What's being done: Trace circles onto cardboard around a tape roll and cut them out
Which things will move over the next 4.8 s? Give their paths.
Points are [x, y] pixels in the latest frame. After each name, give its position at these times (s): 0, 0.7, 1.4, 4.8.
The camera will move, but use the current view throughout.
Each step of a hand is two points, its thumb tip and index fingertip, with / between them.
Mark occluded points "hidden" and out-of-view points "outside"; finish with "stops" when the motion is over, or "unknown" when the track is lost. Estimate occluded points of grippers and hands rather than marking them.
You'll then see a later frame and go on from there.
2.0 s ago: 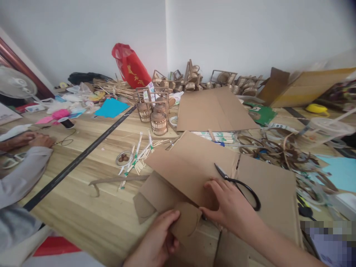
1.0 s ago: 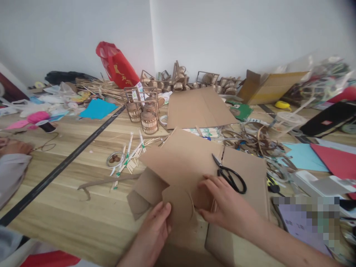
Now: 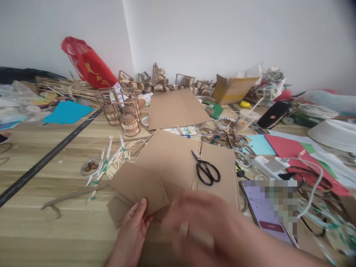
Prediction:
black-handled scissors: [205, 170] [206, 166] [164, 198] hidden
small cardboard square with traced circle: [151, 196] [135, 204] [124, 206] [124, 206]
left hand: [150, 197]/[149, 198] [131, 198]/[129, 200] [164, 188]/[168, 202] unknown

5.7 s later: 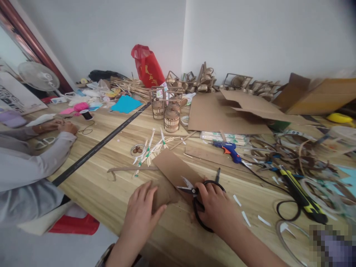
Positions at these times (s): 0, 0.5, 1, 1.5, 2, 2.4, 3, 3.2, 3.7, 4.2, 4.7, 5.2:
black-handled scissors: [201, 197] [250, 164] [249, 154] [212, 154] [226, 156] [225, 190] [241, 196] [244, 198] [241, 204] [240, 208] stops
long rectangular cardboard strip: [178, 175] [222, 156] [216, 154] [204, 158] [208, 152] [214, 155] stops
small cardboard square with traced circle: [161, 194] [166, 194] [194, 210] [202, 216] [199, 202] [199, 201] [201, 195] [201, 195] [207, 192] [208, 189] [207, 188] [205, 183]
small cardboard square with traced circle: hidden hidden hidden hidden hidden hidden [190, 177] [182, 174] stops
left hand: [160, 203]/[158, 189] [162, 203]/[161, 184] [192, 224]/[189, 201] [203, 236]/[198, 209] [197, 218]/[194, 197] [199, 216]/[193, 197] [194, 189]/[192, 173] [208, 207]/[203, 186] [209, 193]/[211, 190] [218, 194]/[214, 189] [216, 192]/[207, 188] [214, 185]/[204, 185]
right hand: [199, 210]/[195, 189] [233, 156]/[224, 166] [233, 149]/[231, 153] [209, 153]/[212, 151] [229, 157]/[225, 153] [224, 190]/[223, 186] [231, 191]/[235, 186] [233, 191]/[237, 184] [227, 196]/[230, 190] [221, 199]/[227, 190] [220, 200]/[221, 190] [233, 206]/[218, 193]

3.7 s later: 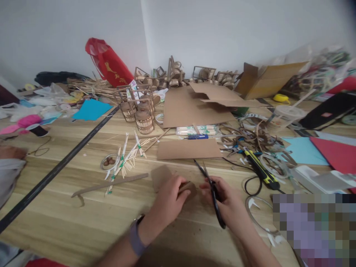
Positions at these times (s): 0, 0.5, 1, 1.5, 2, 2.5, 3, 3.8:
black-handled scissors: [214, 194] [212, 200] [210, 203] [210, 200] [211, 201] [212, 201] [207, 207] [198, 216]
small cardboard square with traced circle: [185, 191] [183, 189] [181, 188] [179, 184] [187, 195] [180, 199] [174, 195] [175, 198]
left hand: [186, 191]/[188, 187] [191, 193]/[190, 186] [188, 192]/[183, 187] [186, 185]/[180, 184] [190, 190]/[189, 183] [188, 191]/[185, 185] [179, 187]/[177, 182] [180, 190]/[180, 183]
right hand: [201, 191]/[205, 183] [194, 197]/[201, 184] [192, 199]/[196, 186] [204, 203]/[194, 189] [201, 193]/[196, 187] [198, 195]/[196, 189] unknown

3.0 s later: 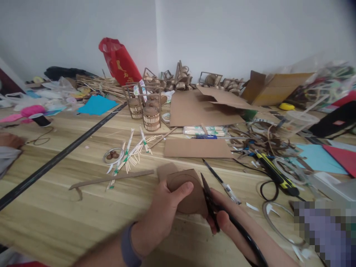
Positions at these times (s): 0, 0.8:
black-handled scissors: [225, 206] [217, 216]

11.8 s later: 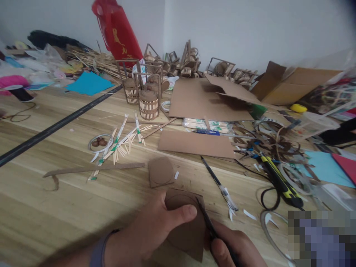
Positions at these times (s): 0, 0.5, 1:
small cardboard square with traced circle: [185, 222] [185, 223] [187, 230]
left hand: [202, 208]/[198, 194] [202, 207]/[199, 192] [208, 218]/[209, 201]

